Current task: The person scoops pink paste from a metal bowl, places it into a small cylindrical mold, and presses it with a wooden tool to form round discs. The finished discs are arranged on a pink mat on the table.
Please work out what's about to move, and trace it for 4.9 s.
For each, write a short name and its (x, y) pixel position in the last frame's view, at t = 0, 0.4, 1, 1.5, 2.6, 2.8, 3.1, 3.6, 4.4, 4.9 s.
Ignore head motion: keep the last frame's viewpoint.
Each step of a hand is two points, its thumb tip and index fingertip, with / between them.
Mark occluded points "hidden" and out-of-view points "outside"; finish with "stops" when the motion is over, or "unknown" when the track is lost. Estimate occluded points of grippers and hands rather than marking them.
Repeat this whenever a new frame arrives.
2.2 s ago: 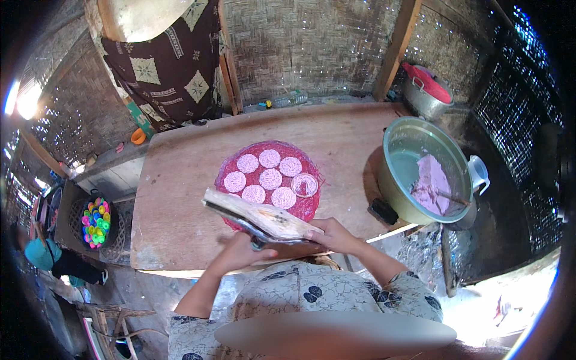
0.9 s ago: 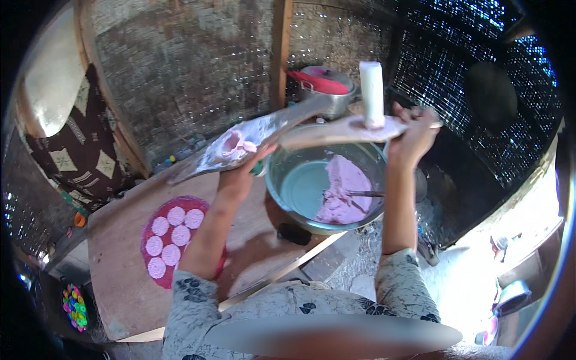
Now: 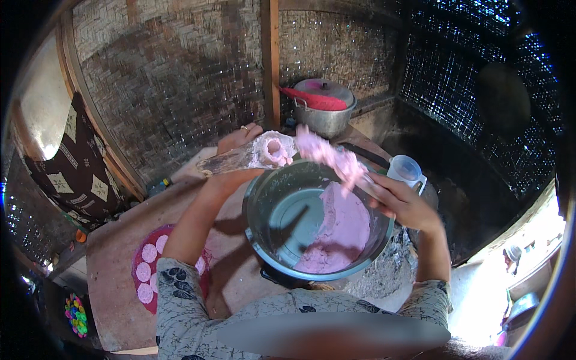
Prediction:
press cylinder with dark wooden handles: (272, 150) (291, 128) (302, 152) (302, 141) (298, 161) (294, 166) (273, 156) (226, 160) (165, 262) (163, 296)
light wooden plunger with handles: (200, 164) (200, 164) (200, 164) (200, 164) (200, 164) (200, 164) (200, 164) (200, 164) (233, 263) (150, 272)
thin wooden spatula: (347, 168) (314, 116) (340, 154) (319, 129) (334, 166) (324, 178) (331, 165) (328, 197) (355, 236) (355, 236)
left hand: (277, 155)/(269, 145) (307, 132)/(297, 122) (305, 161)/(293, 137) (309, 153)/(295, 134) (300, 157)/(293, 144) (296, 172)/(289, 150) (276, 164)/(265, 144) (233, 172)/(222, 145) (174, 264)/(170, 256) (174, 302)/(170, 286)
right hand: (371, 191)/(361, 175) (324, 165)/(329, 137) (354, 180)/(340, 156) (335, 182)/(336, 153) (355, 183)/(347, 171) (351, 198)/(338, 176) (370, 190)/(355, 167) (364, 217)/(352, 202) (242, 237)/(215, 254) (169, 309)/(156, 258)

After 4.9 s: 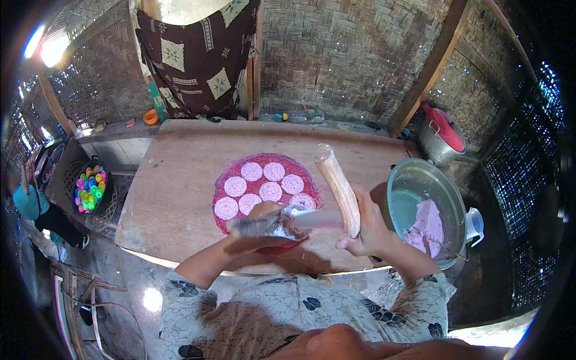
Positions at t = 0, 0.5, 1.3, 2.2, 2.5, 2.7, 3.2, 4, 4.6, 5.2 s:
press cylinder with dark wooden handles: (284, 224) (271, 216) (303, 184) (312, 197) (305, 195) (310, 191) (315, 192) (283, 175) (351, 180) (353, 181)
light wooden plunger with handles: (340, 198) (295, 186) (336, 148) (327, 179) (318, 177) (321, 172) (326, 175) (304, 165) (337, 181) (337, 184)
left hand: (298, 235)/(297, 217) (292, 243)/(298, 223) (282, 99)/(321, 85) (292, 152)/(308, 152) (283, 149)/(298, 148) (285, 143)/(300, 143) (285, 141)/(299, 142) (245, 115)/(264, 117) (224, 164)/(225, 159) (189, 200)/(192, 196)
right hand: (331, 241)/(344, 187) (304, 232)/(309, 183) (386, 215)/(322, 232) (346, 199)/(336, 219) (336, 197)/(329, 216) (336, 193)/(331, 209) (354, 181)/(328, 200) (343, 194)/(321, 196) (336, 208)/(363, 192) (300, 221)/(311, 192)

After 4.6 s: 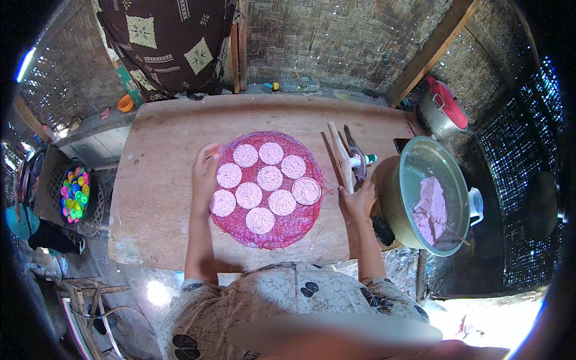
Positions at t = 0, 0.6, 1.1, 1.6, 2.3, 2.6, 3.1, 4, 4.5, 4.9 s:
thin ring mold: (306, 191) (307, 191) (338, 213) (343, 220) stops
left hand: (216, 154)/(217, 146) (181, 196)/(184, 190) (201, 193)/(202, 189) (193, 194)/(194, 189) stops
right hand: (343, 189)/(371, 173) (306, 207)/(317, 175) (333, 228)/(351, 203) (347, 226)/(356, 211) (322, 191)/(322, 185) (324, 189)/(322, 183) (321, 184)/(319, 181) (322, 189)/(316, 182) (321, 193)/(319, 185) (307, 196)/(307, 184)

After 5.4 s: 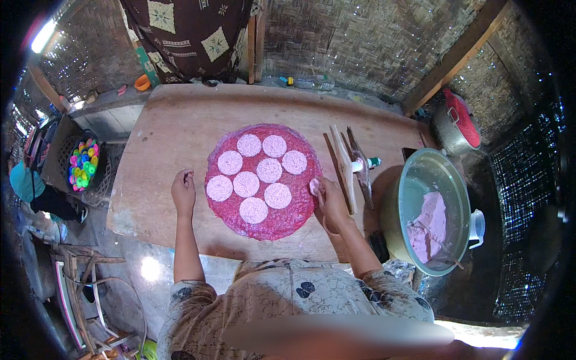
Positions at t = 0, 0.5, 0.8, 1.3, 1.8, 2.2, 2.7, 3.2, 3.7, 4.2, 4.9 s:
press cylinder with dark wooden handles: (364, 166) (364, 166) (364, 166) (364, 166) (364, 166) (364, 166) (364, 166) (364, 166) (365, 166) (316, 175) (309, 177)
light wooden plunger with handles: (346, 167) (346, 167) (346, 167) (346, 167) (346, 167) (346, 167) (346, 167) (346, 167) (347, 167) (361, 162) (326, 161)
thin ring mold: (334, 224) (334, 224) (334, 224) (334, 224) (334, 224) (336, 222) (310, 188) (303, 188) stops
misshapen pink dough disc: (315, 187) (377, 180) (460, 224) hidden hidden hidden hidden hidden hidden hidden hidden
left hand: (189, 175)/(190, 171) (183, 175)/(183, 172) (179, 171)/(179, 166) (275, 183)/(269, 163) (285, 184)/(278, 164) (284, 176)/(277, 154) (213, 174)/(209, 158) (195, 181)/(189, 166) (229, 160)/(225, 143) (269, 68)/(329, 68) (274, 117)/(289, 119)
right hand: (316, 192)/(316, 181) (378, 188)/(383, 176) (456, 237)/(462, 229) (411, 227)/(409, 223) (360, 221)/(359, 219) (337, 239)/(339, 233) (320, 210)/(318, 206) (313, 206)/(310, 203) (345, 197)/(374, 180) (386, 220)/(344, 207) (345, 169)/(334, 198)

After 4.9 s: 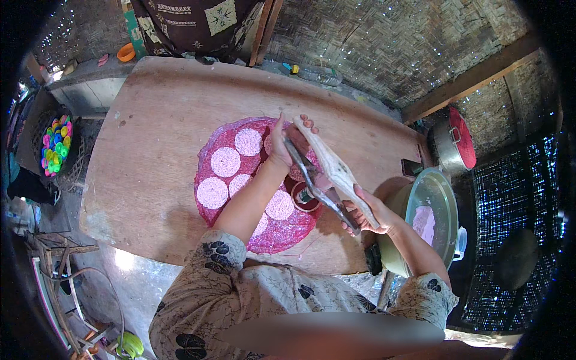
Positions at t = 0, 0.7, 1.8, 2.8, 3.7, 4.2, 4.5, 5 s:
press cylinder with dark wooden handles: (318, 187) (327, 190) (317, 186) hidden (364, 171) stops
light wooden plunger with handles: (337, 171) (344, 179) (332, 173) (268, 180) (352, 167) (352, 173) stops
thin ring mold: (306, 196) (306, 196) (306, 196) (306, 196) (306, 196) (308, 195) (331, 229) (333, 238)
left hand: (282, 112)/(301, 118) (290, 123)/(309, 130) (283, 103)/(293, 115) (159, 107)/(180, 139) (170, 184)/(169, 177) (176, 191)/(175, 185) (181, 193)/(180, 186) (200, 212)/(196, 212)
right hand: (359, 185)/(338, 210) (362, 196)/(354, 221) (356, 176)/(324, 178) (306, 210)/(320, 181) (346, 195)/(370, 186) (301, 209)/(319, 177) (328, 244)/(336, 212) (331, 172)/(328, 169)

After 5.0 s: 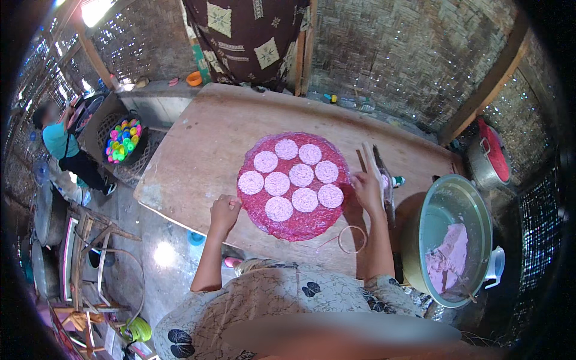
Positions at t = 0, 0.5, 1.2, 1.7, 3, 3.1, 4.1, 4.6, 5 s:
thin ring mold: (352, 239) (352, 239) (352, 239) (352, 239) (352, 239) (352, 239) (320, 210) (269, 204) (270, 207)
red mesh mat with pink discs: (293, 186) (292, 184) (294, 182) (279, 171) (220, 113) stops
left hand: (240, 201)/(236, 202) (248, 196)/(245, 198) (251, 195)/(249, 196) (231, 169)/(230, 171) (205, 107)/(205, 97) (217, 126)/(219, 113) (261, 210)/(265, 192) (245, 197)/(244, 182) (256, 198)/(254, 187)
right hand: (354, 176)/(353, 175) (340, 158)/(341, 154) (336, 151)/(337, 150) (330, 141)/(332, 139) (209, 165)/(209, 167) (207, 171)/(206, 170) (318, 233)/(319, 228) (294, 215)/(293, 211) (280, 200)/(286, 197)

